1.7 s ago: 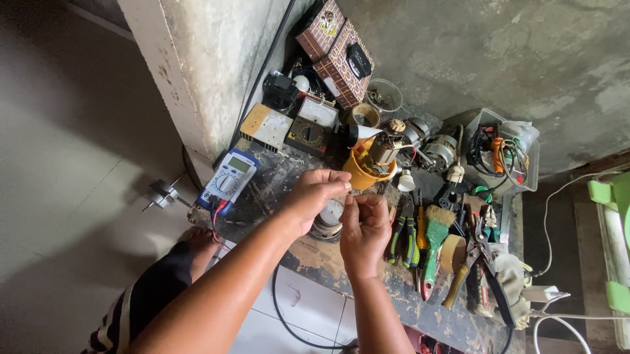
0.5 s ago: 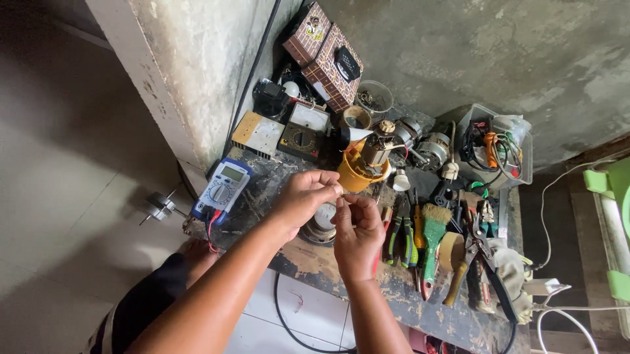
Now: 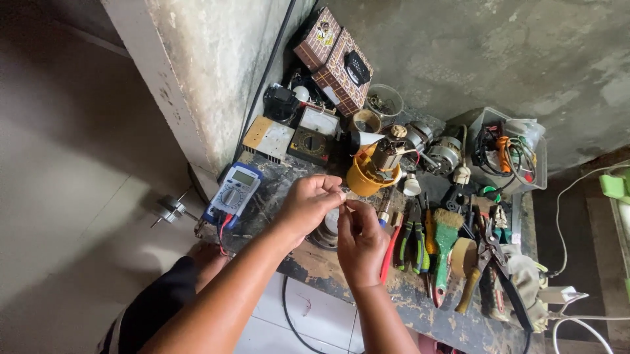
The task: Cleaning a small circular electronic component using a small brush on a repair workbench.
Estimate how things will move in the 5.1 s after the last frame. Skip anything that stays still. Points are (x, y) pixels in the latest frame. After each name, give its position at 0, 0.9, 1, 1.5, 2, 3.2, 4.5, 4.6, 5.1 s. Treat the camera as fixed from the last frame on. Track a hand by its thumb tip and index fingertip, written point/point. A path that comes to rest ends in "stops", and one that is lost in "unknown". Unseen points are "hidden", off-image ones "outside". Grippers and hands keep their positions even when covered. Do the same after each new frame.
small cream-coloured electronic component: (343, 197) (349, 197) (350, 197) (353, 201) (352, 202) (363, 203) (361, 215) (364, 221) (365, 222)
left hand: (342, 199)/(341, 197) (346, 192)/(348, 192) (347, 194)/(349, 191) (353, 198)/(351, 194) (351, 200)/(350, 196) (358, 205)/(357, 201) (354, 213)/(355, 214) (358, 218)/(359, 222) (361, 219)/(359, 223)
right hand: (345, 211)/(347, 206) (344, 205)/(348, 197) (348, 206)/(350, 199) (353, 206)/(355, 198) (351, 207)/(354, 202) (387, 257)/(398, 253) (391, 285)/(392, 263) (383, 286)/(381, 264) (392, 282)/(391, 262)

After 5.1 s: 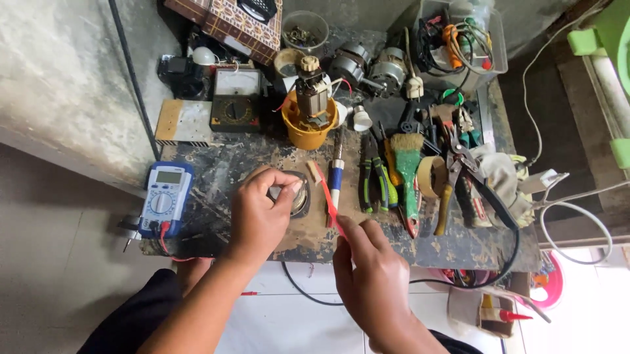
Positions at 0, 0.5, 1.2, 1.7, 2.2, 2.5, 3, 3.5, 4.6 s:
red toothbrush: (331, 209) (325, 214) (312, 215) (311, 211) (305, 208) (302, 211) (308, 205) (309, 208) (302, 213)
small cream-coloured electronic component: (300, 184) (295, 178) (287, 177) (287, 179) (281, 179) stops
left hand: (295, 182)/(294, 188) (290, 180)/(291, 182) (282, 175)/(284, 182) (282, 178)/(284, 184) (277, 178)/(278, 185) (274, 180)/(276, 184) (278, 180)/(281, 189) (278, 183)/(280, 187) (274, 181)/(275, 189)
right hand: (345, 238)/(339, 217) (337, 243)/(330, 222) (326, 248)/(319, 223) (321, 244)/(318, 222) (317, 242)/(314, 221) (316, 244)/(308, 224) (321, 237)/(315, 218) (321, 237)/(313, 215) (316, 242)/(308, 226)

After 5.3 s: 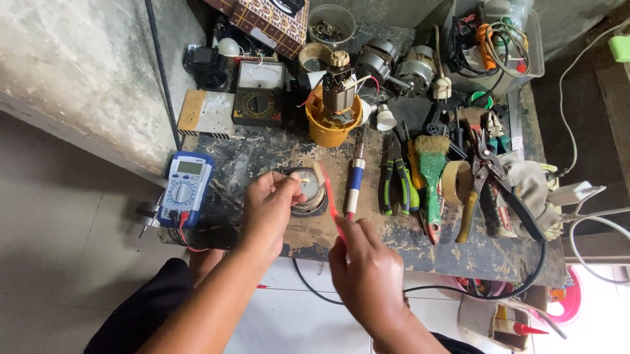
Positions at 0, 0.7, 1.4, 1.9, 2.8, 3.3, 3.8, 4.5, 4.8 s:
red toothbrush: (333, 209) (328, 211) (327, 212) (346, 203) (351, 192) (325, 173) stops
small cream-coloured electronic component: (300, 179) (298, 178) (300, 180) (308, 177) (305, 175) (316, 190) (306, 186) stops
left hand: (296, 177)/(298, 186) (295, 180)/(297, 189) (295, 179)/(299, 191) (304, 174)/(308, 183) (300, 176)/(299, 177) (314, 189)/(314, 192) (302, 184)/(310, 184) (307, 191)/(306, 193) (307, 192)/(306, 192)
right hand: (343, 238)/(338, 219) (339, 244)/(334, 222) (339, 242)/(333, 224) (350, 232)/(352, 208) (356, 208)/(359, 201) (316, 198)/(315, 195) (310, 198)/(308, 194) (305, 199)/(310, 189) (303, 201)/(308, 192)

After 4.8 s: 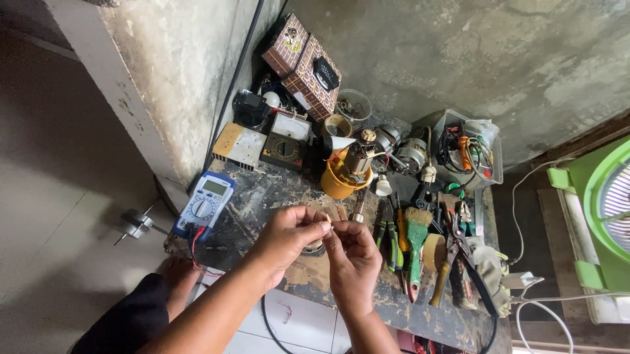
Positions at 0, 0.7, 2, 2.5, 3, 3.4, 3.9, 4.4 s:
small cream-coloured electronic component: (328, 220) (327, 225) (324, 231) (323, 230) (322, 230) (321, 229) (318, 228) (314, 226)
left hand: (329, 228)/(327, 228) (326, 228)/(323, 228) (323, 239)/(328, 236) (322, 240)/(324, 235) (322, 235)/(326, 235) (319, 237)/(320, 235) (318, 232)/(319, 233) (314, 222)/(314, 220)
right hand: (326, 235)/(331, 228) (322, 239)/(330, 217) (313, 239)/(322, 218) (311, 240)/(321, 218) (314, 241)/(323, 219) (311, 242)/(320, 220) (304, 241)/(314, 217) (309, 237)/(316, 227)

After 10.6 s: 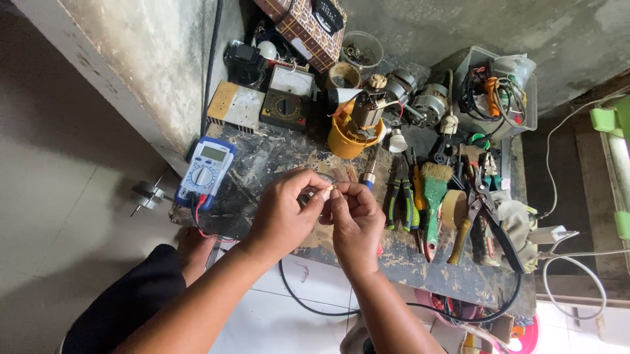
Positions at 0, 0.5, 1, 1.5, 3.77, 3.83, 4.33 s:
left hand: (323, 190)/(327, 190) (320, 190)/(327, 187) (318, 193)/(325, 189) (323, 191)/(326, 188) (320, 199)/(321, 196) (321, 201)/(321, 198) (319, 216)/(320, 210)

